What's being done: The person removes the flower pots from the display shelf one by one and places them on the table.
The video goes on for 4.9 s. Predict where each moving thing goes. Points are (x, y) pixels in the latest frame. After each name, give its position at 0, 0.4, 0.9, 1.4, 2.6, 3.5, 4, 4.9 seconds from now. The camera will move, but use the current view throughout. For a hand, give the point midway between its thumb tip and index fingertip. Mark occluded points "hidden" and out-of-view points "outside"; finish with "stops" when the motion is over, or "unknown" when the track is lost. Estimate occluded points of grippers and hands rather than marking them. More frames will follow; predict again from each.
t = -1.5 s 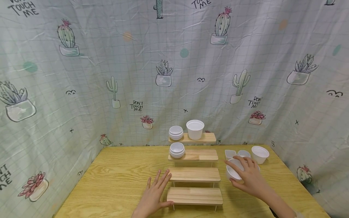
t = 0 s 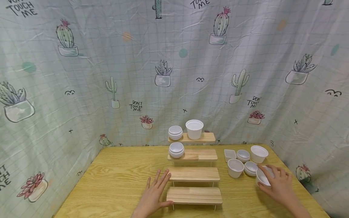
large white tapered flower pot: (266, 177) (269, 174) (270, 171) (268, 169) stops
right hand: (256, 175) (260, 173) (263, 169) (261, 167) (260, 165) (257, 165) (241, 163) (210, 159)

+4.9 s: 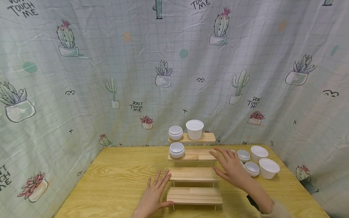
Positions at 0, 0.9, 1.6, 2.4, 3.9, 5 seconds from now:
small round white flower pot: (177, 150) (177, 150) (176, 150) (177, 150) (185, 154) (194, 158)
right hand: (210, 159) (182, 157) (172, 152) (171, 155) (179, 158) (188, 163)

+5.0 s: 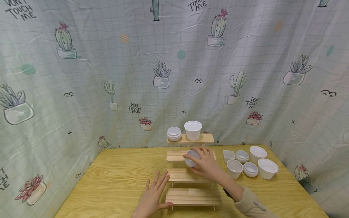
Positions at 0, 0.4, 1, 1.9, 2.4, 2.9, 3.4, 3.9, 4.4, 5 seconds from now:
small round white flower pot: (192, 159) (200, 162) (216, 171) (236, 182) (238, 183) (237, 183) (238, 184) stops
right hand: (186, 164) (193, 167) (210, 175) (230, 182) (231, 185) (233, 186) (232, 187) (232, 189) (232, 189) (229, 184)

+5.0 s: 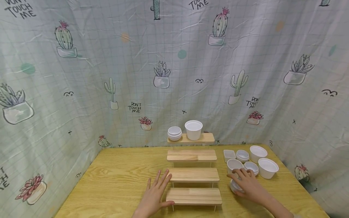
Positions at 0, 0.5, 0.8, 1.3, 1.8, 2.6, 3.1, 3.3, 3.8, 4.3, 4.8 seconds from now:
right hand: (230, 184) (225, 172) (223, 164) (214, 155) (206, 147) (195, 133) (189, 127) (187, 127) (184, 128) stops

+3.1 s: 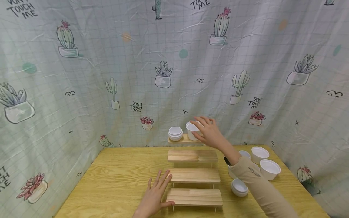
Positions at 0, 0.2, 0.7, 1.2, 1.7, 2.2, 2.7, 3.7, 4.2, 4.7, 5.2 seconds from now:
large white tapered flower pot: (194, 130) (194, 130) (194, 130) (194, 131) (195, 131) (197, 132) (199, 135) (204, 144) (209, 154) (220, 163) (227, 170)
right hand: (190, 127) (188, 127) (185, 128) (184, 130) (185, 130) (187, 132) (189, 135) (194, 145) (200, 155) (210, 163) (217, 169)

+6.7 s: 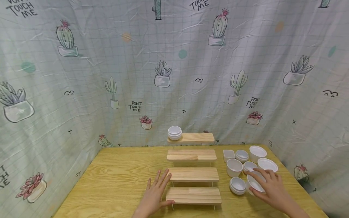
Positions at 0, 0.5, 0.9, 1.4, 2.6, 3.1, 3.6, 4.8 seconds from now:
right hand: (246, 181) (248, 181) (247, 181) (246, 180) (246, 181) (240, 174) (231, 169) (201, 149)

